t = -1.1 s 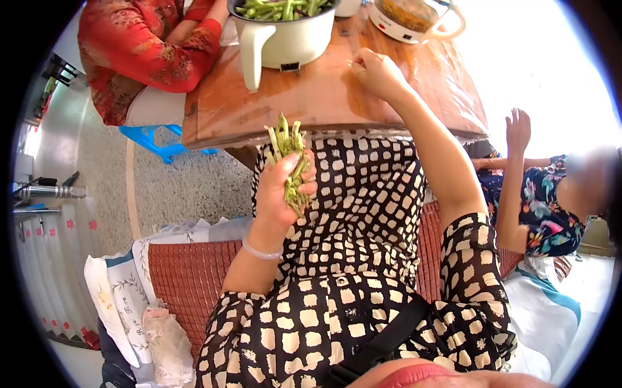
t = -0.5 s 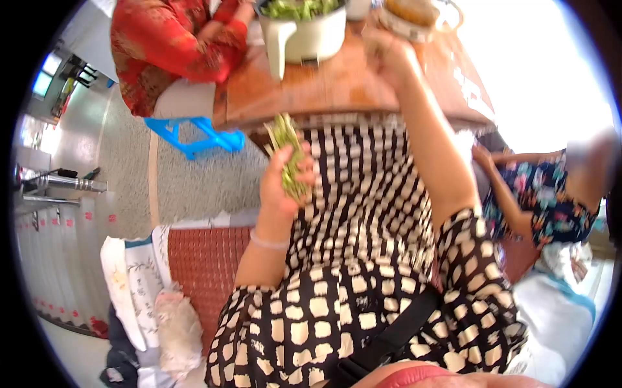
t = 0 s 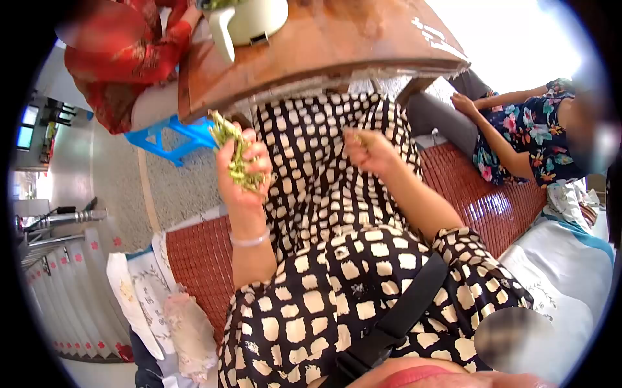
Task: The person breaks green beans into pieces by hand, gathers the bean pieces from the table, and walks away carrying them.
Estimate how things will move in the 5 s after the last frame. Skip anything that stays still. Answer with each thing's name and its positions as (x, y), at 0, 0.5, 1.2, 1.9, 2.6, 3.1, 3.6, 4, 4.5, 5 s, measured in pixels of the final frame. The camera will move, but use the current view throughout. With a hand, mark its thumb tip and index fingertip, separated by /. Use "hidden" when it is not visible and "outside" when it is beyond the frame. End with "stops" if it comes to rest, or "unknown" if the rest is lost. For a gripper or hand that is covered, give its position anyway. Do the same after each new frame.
large bunch of green bean trimmings: (236, 153) (183, 96) hidden (36, 135) (41, 129) (39, 121) (47, 100) (50, 104) (48, 116) (42, 132)
small handful of green bean scraps: (362, 142) (302, 86) (199, 11) (87, 86) (71, 105) (77, 104) (87, 71) (87, 69) (76, 80) (60, 102)
left hand: (231, 141)/(235, 127) (176, 91)/(180, 81) unknown
right hand: (351, 130)/(350, 134) (284, 80)/(283, 82) (184, 20)/(192, 14) (84, 93)/(84, 90) (71, 106)/(71, 103) (77, 103)/(77, 103) (87, 72)/(86, 72) (87, 70)/(86, 70) (75, 80)/(75, 80) (60, 104)/(59, 103)

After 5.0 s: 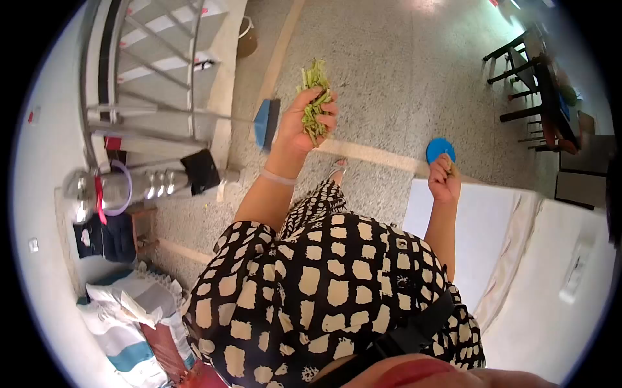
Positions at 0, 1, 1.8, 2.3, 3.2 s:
large bunch of green bean trimmings: (314, 102) outside outside hidden hidden
small handful of green bean scraps: (450, 169) outside outside outside hidden
left hand: (316, 90)/(326, 85) outside outside unknown
right hand: (448, 156)/(449, 159) outside outside outside unknown

